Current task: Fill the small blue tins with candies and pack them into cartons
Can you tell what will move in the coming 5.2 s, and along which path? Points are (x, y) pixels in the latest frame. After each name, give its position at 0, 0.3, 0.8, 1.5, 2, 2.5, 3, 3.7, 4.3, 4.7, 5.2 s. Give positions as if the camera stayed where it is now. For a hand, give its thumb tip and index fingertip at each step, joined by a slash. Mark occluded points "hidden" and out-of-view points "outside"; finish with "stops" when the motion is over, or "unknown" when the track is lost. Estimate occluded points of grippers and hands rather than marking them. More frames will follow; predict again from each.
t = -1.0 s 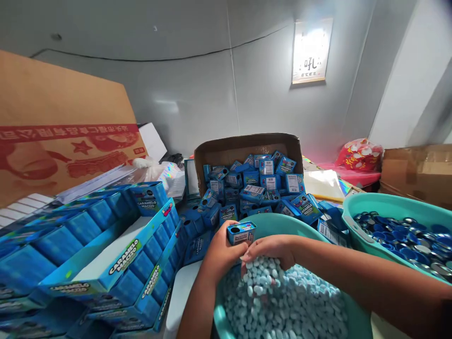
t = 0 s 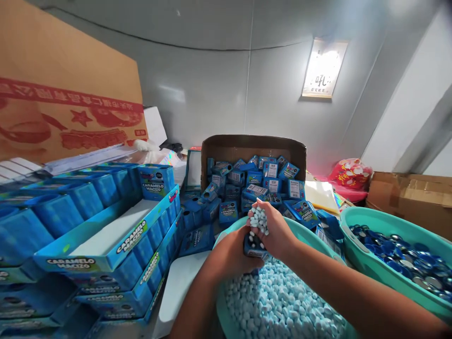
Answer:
handful of pale blue candies: (258, 220) (259, 226) (257, 223) (256, 224) (255, 228) (254, 237) hidden hidden hidden hidden hidden
left hand: (258, 265)/(261, 238) (259, 261)/(262, 237) (262, 254)/(264, 240) (265, 247)/(263, 235) (262, 247)/(260, 239) (261, 254)/(258, 241) (260, 255)/(259, 243) (261, 252)/(261, 240) stops
right hand: (257, 201)/(255, 207) (256, 200)/(256, 208) (256, 202)/(256, 211) (256, 205)/(256, 215) (254, 210)/(258, 219) (255, 205)/(254, 220) (263, 201)/(258, 222) (255, 222)/(243, 240) (268, 229)/(265, 229) (264, 236)/(262, 243) (252, 237)/(251, 241)

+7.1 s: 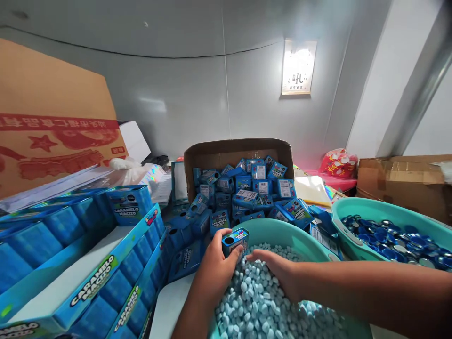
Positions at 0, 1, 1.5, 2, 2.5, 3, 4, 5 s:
small blue candy tin: (236, 244) (242, 255) stops
handful of pale blue candies: (257, 275) (251, 225) (248, 232) (247, 234) (248, 233) (247, 236) (244, 241) (240, 249)
left hand: (238, 245)/(231, 232) (247, 263)/(251, 234) (248, 262)/(252, 235) (247, 262)/(249, 233) (249, 262)/(249, 233) (249, 261)/(249, 235) (249, 263)/(247, 231) (246, 263)/(254, 249)
right hand: (248, 254)/(249, 273) (249, 205)/(245, 209) (246, 207)/(243, 212) (245, 210)/(243, 215) (244, 210)/(242, 219) (243, 211)/(244, 222) (241, 214)/(242, 228) (240, 219)/(235, 233)

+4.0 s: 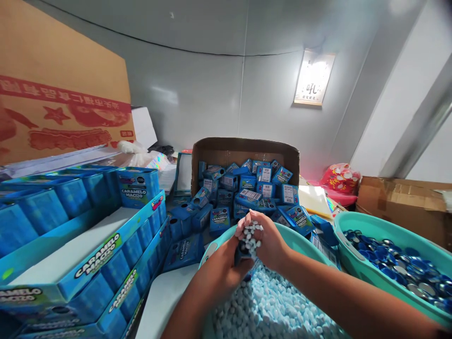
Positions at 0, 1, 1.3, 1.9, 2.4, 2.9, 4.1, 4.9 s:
small blue candy tin: (243, 255) (244, 255) (244, 254) (245, 254) (246, 255) (245, 252) (237, 250) (237, 248)
handful of pale blue candies: (251, 238) (247, 245) (249, 246) (250, 248) (252, 250) hidden hidden hidden
left hand: (250, 262)/(251, 230) (248, 262)/(257, 249) (249, 261)/(257, 247) (249, 261)/(259, 245) (250, 261)/(253, 245) (249, 255)/(246, 238) stops
right hand: (250, 211)/(249, 225) (249, 215)/(242, 229) (249, 214)/(243, 231) (253, 209)/(239, 228) (254, 213)/(240, 231) (253, 210)/(243, 216) (241, 242)/(239, 246) (236, 232)/(237, 238)

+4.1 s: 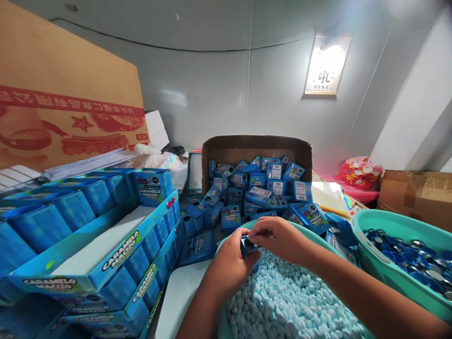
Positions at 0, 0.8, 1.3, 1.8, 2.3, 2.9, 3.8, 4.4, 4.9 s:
small blue candy tin: (248, 248) (248, 245) (247, 245) (253, 257) stops
left hand: (258, 252)/(257, 236) (258, 252)/(256, 236) (259, 244)/(256, 233) (252, 235)/(254, 235) (248, 235)/(249, 235) (248, 236)/(250, 234) (244, 232)/(246, 232) (240, 231)/(243, 233) (239, 231)/(244, 233)
right hand: (252, 240)/(250, 243) (246, 230)/(247, 235) (251, 233)/(250, 225) (251, 232)/(251, 225) (250, 232)/(252, 227) (250, 230)/(252, 227) (248, 232)/(250, 230) (244, 236)/(245, 235) (245, 233)/(243, 235)

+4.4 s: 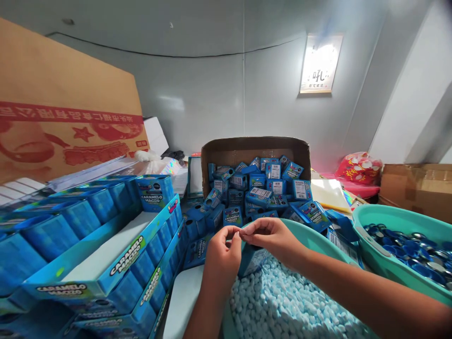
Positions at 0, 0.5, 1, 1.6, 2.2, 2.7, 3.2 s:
small blue candy tin: (252, 258) (253, 258) (259, 251) (258, 257) (245, 247) (234, 238) (187, 288)
left hand: (241, 232)/(245, 234) (241, 232)/(245, 234) (245, 241)/(248, 243) (244, 243)/(246, 246) (215, 266)/(218, 256) (163, 338)/(168, 318) outside/(151, 335)

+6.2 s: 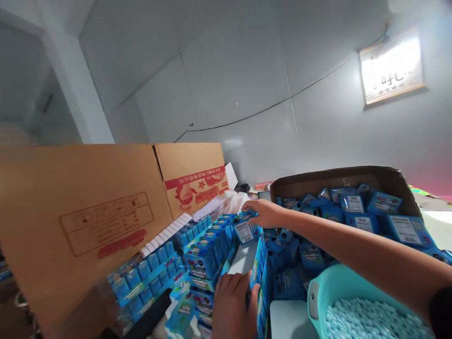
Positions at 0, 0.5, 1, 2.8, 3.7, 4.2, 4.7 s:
small blue candy tin: hidden hidden hidden (368, 277) (346, 281) (350, 285) (349, 286)
handful of pale blue candies: hidden hidden hidden hidden hidden outside (394, 308)
left hand: (252, 284)/(254, 274) (255, 280)/(255, 273) (253, 281)/(255, 274) (356, 297)/(342, 274) (357, 290)/(341, 272) (355, 300)/(343, 278) (358, 301)/(344, 276)
right hand: (249, 222)/(241, 210) (242, 226)/(238, 220) (244, 228)/(244, 213) (348, 248)/(345, 251) (355, 325)/(344, 326) (358, 307)/(354, 336) (374, 278)/(368, 281)

